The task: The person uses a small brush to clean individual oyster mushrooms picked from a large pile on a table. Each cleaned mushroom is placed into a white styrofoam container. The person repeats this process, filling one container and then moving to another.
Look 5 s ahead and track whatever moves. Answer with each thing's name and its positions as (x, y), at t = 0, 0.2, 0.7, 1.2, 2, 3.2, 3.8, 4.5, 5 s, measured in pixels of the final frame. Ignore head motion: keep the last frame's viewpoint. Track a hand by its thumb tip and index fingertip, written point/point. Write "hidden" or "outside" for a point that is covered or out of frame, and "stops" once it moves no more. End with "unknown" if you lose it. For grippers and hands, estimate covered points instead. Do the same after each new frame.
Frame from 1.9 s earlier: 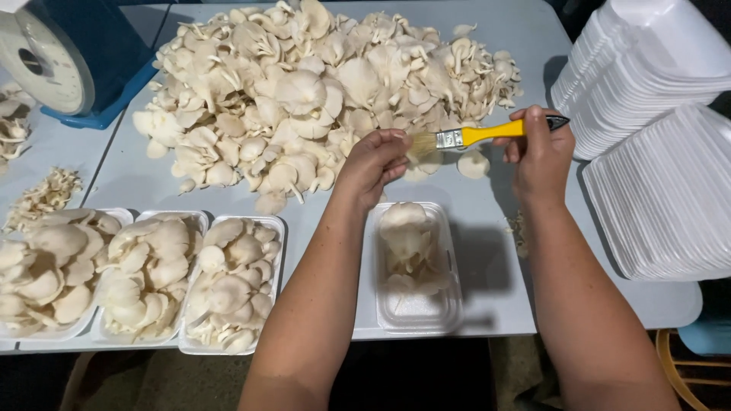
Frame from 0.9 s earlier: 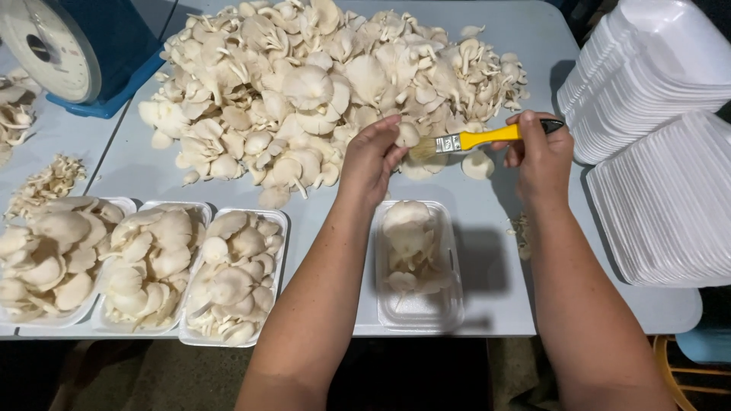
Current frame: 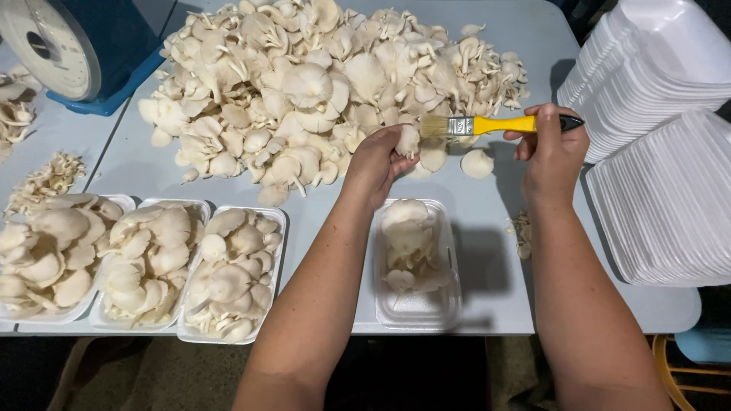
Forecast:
yellow-handled brush: (497, 124) (483, 133) (507, 120) (502, 126) (503, 125) (512, 124) (476, 134) (473, 134) (501, 130)
small round-capped oyster mushroom: (408, 140) (405, 146) hidden hidden (397, 292) stops
small cream oyster mushroom: hidden hidden hidden hidden hidden hidden (396, 130) (399, 134) (445, 206)
left hand: (394, 133)/(406, 128) (398, 132)/(407, 129) (419, 166)/(433, 144) (435, 291)/(444, 270) (393, 113)/(401, 102) (415, 115)/(422, 111) (394, 124)/(391, 114) (395, 126)/(391, 121) (447, 216)/(463, 220)
right hand: (550, 105)/(529, 115) (535, 108)/(515, 118) (557, 103)/(539, 112) (546, 108)/(531, 118) (542, 109)/(533, 116) (548, 108)/(537, 115) (521, 113)/(505, 122) (522, 112)/(502, 123) (541, 108)/(527, 119)

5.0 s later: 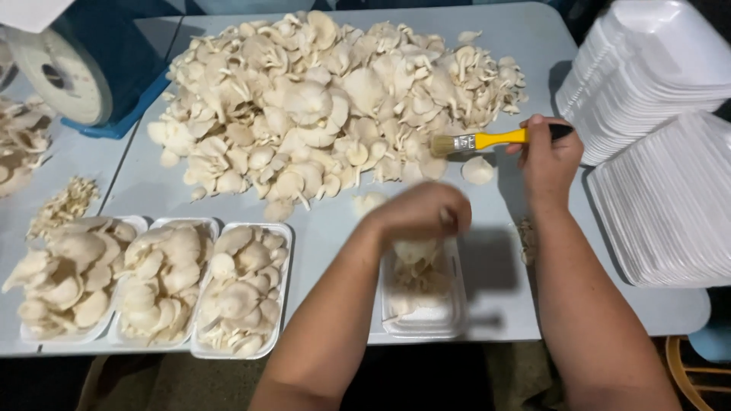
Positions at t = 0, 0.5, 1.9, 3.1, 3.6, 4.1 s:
yellow-handled brush: (499, 138) (506, 136) (474, 141) (481, 141) (496, 139) (500, 135)
left hand: (449, 226)/(464, 229) (456, 218)/(464, 218) (395, 147)/(403, 135) (404, 141)/(403, 141) (433, 189)/(442, 191) (450, 222)/(438, 232)
right hand: (538, 116)/(525, 126) (550, 115)/(536, 125) (522, 120)/(503, 129) (529, 117)/(511, 127) (536, 116)/(523, 125) (541, 113)/(527, 124)

